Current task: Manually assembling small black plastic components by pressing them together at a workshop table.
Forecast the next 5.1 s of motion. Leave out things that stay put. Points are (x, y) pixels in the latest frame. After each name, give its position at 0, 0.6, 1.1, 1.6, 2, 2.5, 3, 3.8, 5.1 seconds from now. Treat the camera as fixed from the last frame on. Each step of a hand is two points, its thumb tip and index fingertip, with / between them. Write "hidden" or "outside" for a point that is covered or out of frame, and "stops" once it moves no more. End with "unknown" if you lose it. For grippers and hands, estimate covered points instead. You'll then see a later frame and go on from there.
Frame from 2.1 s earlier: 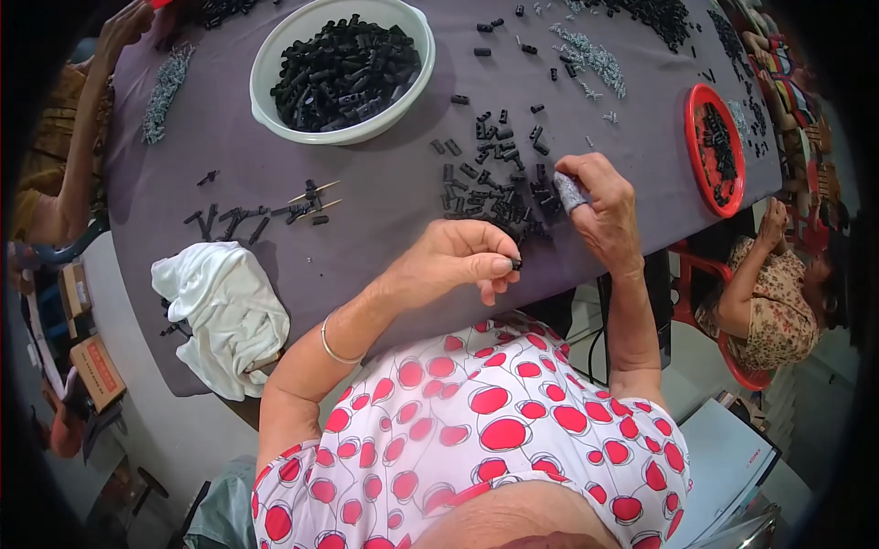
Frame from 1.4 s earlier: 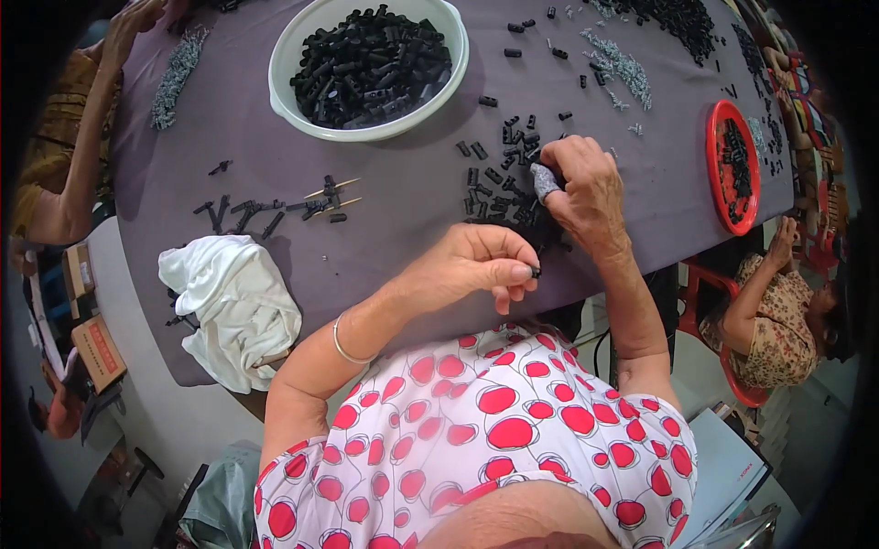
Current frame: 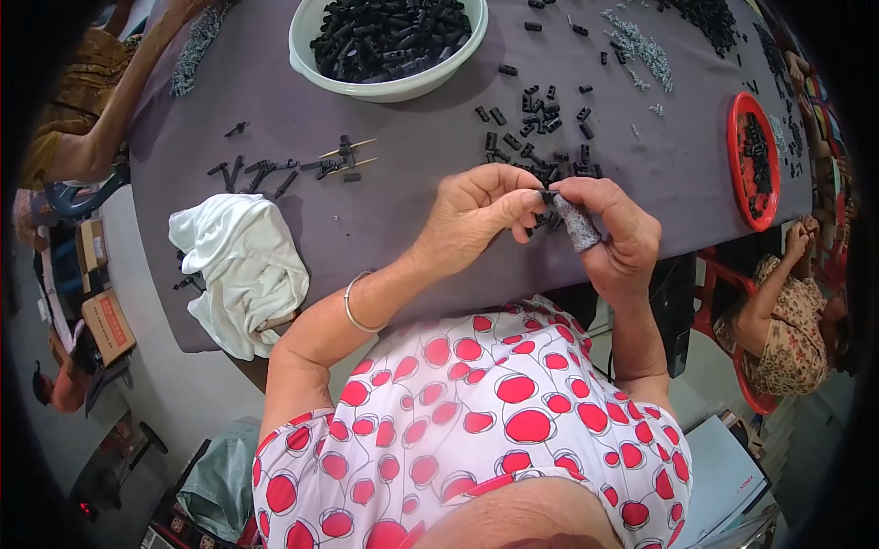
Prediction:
small black plastic sleeve: (545, 196) (543, 192) (538, 181) (525, 173) (527, 167) (528, 170) (528, 175) (521, 166) (527, 163)
small black plastic pin: (554, 194) (548, 190) (542, 178) (530, 172) (536, 163) (533, 170) (532, 174) hidden hidden
left hand: (529, 192)/(538, 189) (529, 193)/(533, 188) (523, 185)/(528, 182) (516, 177)/(517, 171) (513, 168)/(519, 167) (515, 174)/(522, 172) (518, 180)/(521, 176) (509, 175)/(513, 170) (504, 164)/(525, 164)
right hand: (576, 214)/(568, 191) (571, 214)/(559, 191) (569, 200)/(555, 177) (555, 191)/(542, 172) (559, 192)/(548, 160) (558, 193)/(545, 165) (555, 196)/(544, 173) (548, 190)/(532, 169) (523, 195)/(533, 152)

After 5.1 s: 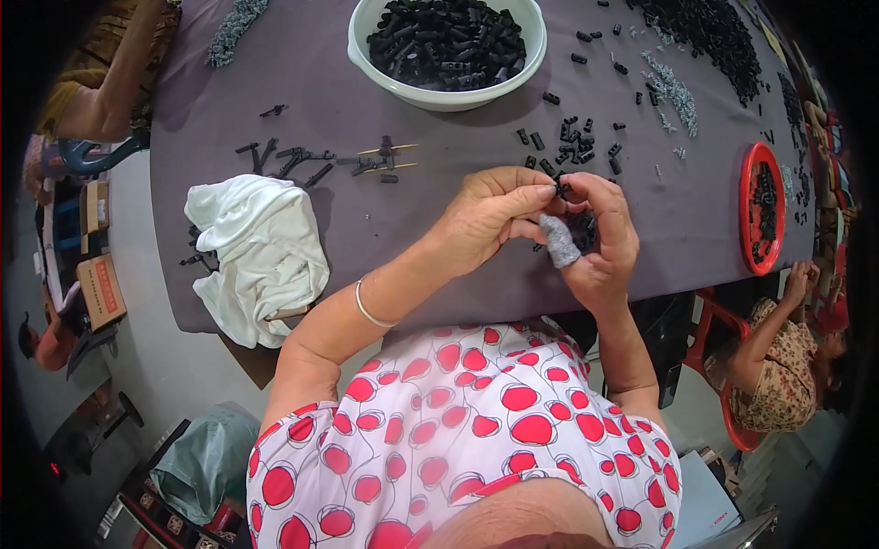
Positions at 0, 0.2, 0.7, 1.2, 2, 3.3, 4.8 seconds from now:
small black plastic sleeve: (560, 189) (563, 198) (565, 202) (560, 200) (557, 206) (559, 222) (561, 234)
left hand: (539, 187)/(556, 190) (541, 192)/(559, 197) (554, 200)/(562, 204) (550, 203)/(554, 204) (550, 211)/(556, 218) (546, 224)/(544, 229) (542, 220)/(550, 234)
right hand: (551, 219)/(569, 180) (550, 217)/(570, 181) (538, 219)/(564, 187) (549, 220)/(564, 179) (540, 232)/(559, 191) (540, 243)/(560, 213) (543, 235)/(570, 220)

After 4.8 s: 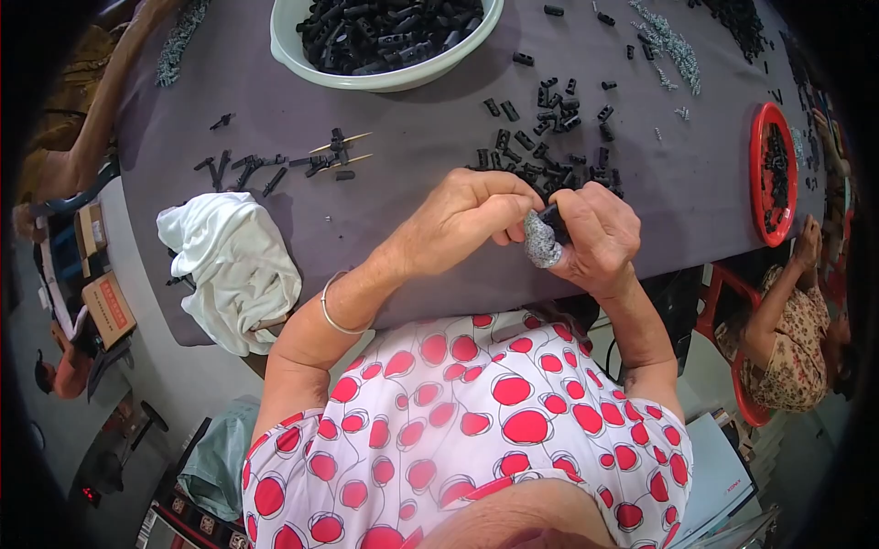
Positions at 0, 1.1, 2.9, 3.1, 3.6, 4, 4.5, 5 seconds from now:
small black plastic sleeve: (547, 215) (549, 220) (553, 207) (556, 199) (553, 211) (552, 222) (551, 221) (553, 229)
left hand: (522, 202)/(535, 215) (535, 226)/(536, 224) (542, 205)/(545, 236) (539, 203)/(553, 219) (537, 216)/(545, 229) (523, 206)/(543, 228) (523, 216)/(544, 228) (541, 228)/(545, 236)
right hand: (526, 217)/(555, 200) (540, 235)/(554, 206) (553, 222)/(565, 205) (542, 234)/(570, 184) (535, 236)/(557, 192) (535, 239)/(562, 204) (534, 236)/(568, 228) (542, 246)/(562, 219)

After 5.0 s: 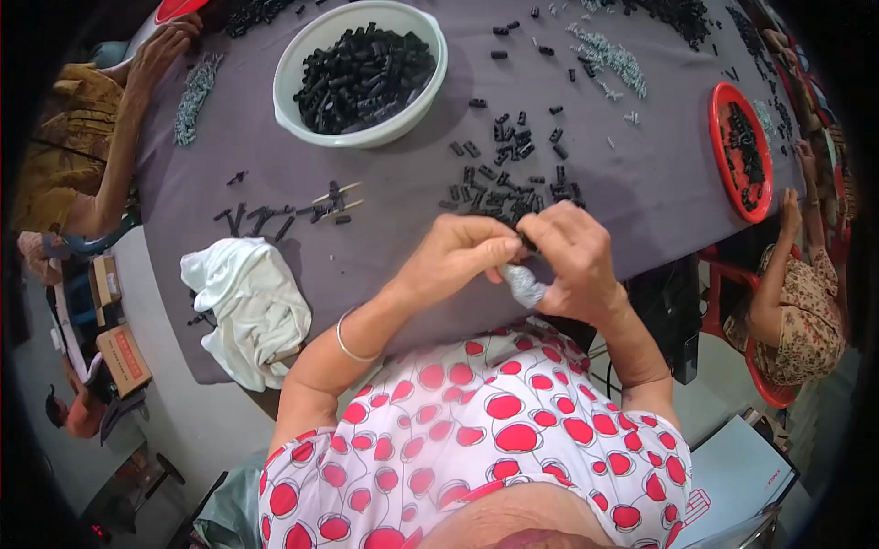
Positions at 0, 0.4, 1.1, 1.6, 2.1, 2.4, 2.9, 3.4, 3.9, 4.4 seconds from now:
small black plastic sleeve: (526, 243) (528, 228) (522, 232) (507, 234) (511, 233) hidden hidden hidden hidden hidden
left hand: (513, 243)/(522, 252) (513, 230)/(526, 240) (504, 228)/(519, 237) (501, 237)/(507, 250) (503, 243)/(509, 247) (418, 156)/(414, 143) (371, 88)/(361, 60) (473, 203)/(477, 204) (476, 236)/(474, 243) (479, 233)/(484, 235)
right hand: (519, 261)/(531, 232) (522, 254)/(530, 213) (519, 252)/(522, 216) (613, 177)/(613, 155) (603, 155)/(605, 143) (581, 175)/(581, 162) (568, 162)/(571, 152) (517, 216)/(526, 206) (506, 251)/(521, 250) (525, 249)/(520, 232)

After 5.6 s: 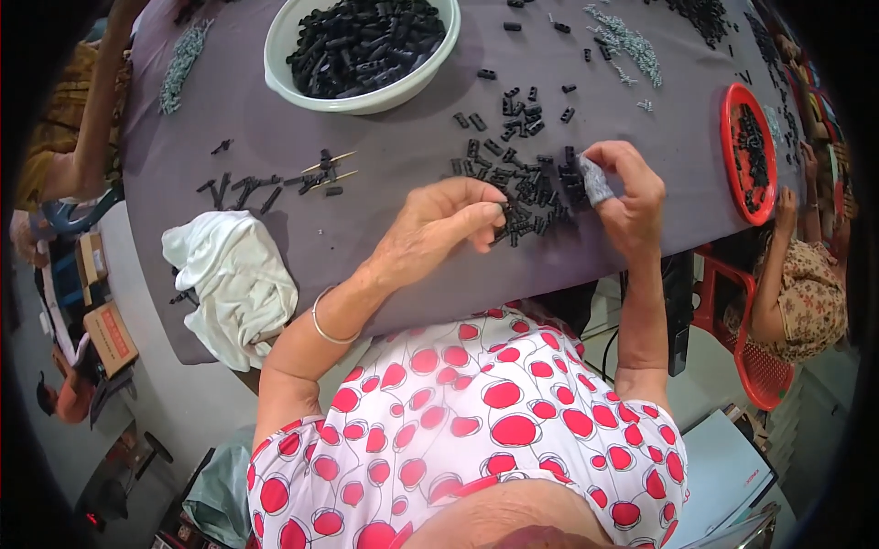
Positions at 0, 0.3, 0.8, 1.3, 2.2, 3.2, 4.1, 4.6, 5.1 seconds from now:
small black plastic pin: hidden hidden hidden (551, 156) (529, 205) (518, 213) (503, 199) hidden hidden
left hand: (491, 206)/(499, 207) (496, 214)/(503, 211) (505, 217)/(508, 213) (497, 215)/(507, 217) (498, 213)/(507, 214) (499, 221)/(503, 214) (487, 206)/(494, 203) (478, 196)/(497, 192) (489, 206)/(503, 207)
right hand: (589, 174)/(590, 156) (544, 225)/(537, 201) (538, 241)/(523, 206) (577, 177)/(566, 153) (547, 226)/(546, 201) (545, 237)/(534, 212) (526, 220)/(517, 198) (510, 227)/(507, 176) (502, 241)/(505, 187)

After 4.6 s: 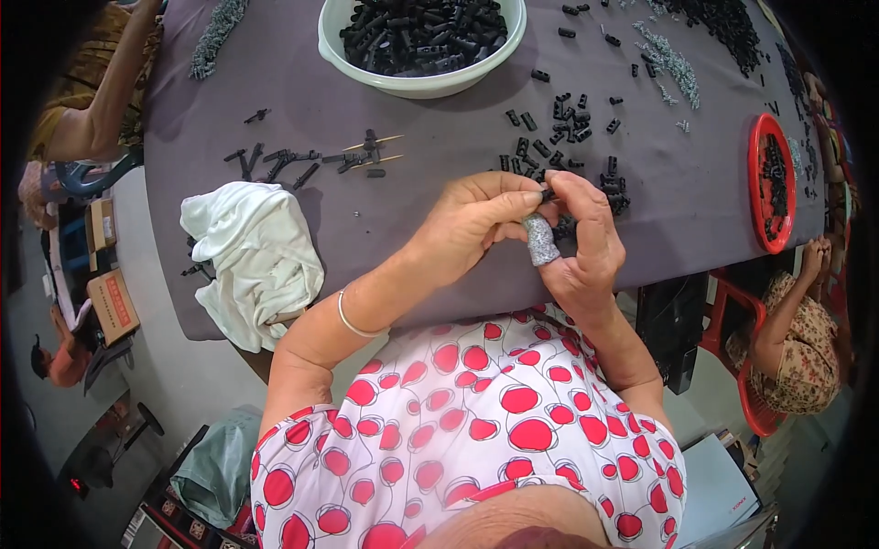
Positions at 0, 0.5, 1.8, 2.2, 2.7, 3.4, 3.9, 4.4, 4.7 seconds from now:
small black plastic sleeve: (547, 195) (546, 202) (551, 218) (547, 238) (545, 232) (542, 223) hidden hidden hidden
left hand: (526, 194)/(543, 192) (535, 205)/(546, 208) (526, 199)/(535, 209) (537, 234)/(534, 233) (537, 229)/(535, 230) (534, 232)/(534, 228) (448, 60)/(440, 44) (485, 108)/(495, 87) (515, 205)/(524, 191)
right hand: (550, 229)/(557, 177) (541, 241)/(553, 188) (536, 230)/(562, 205) (535, 240)/(554, 218) (611, 175)/(616, 163) (594, 150)/(587, 127) (609, 193)/(602, 166) (623, 120)/(615, 98) (636, 132)/(624, 102)

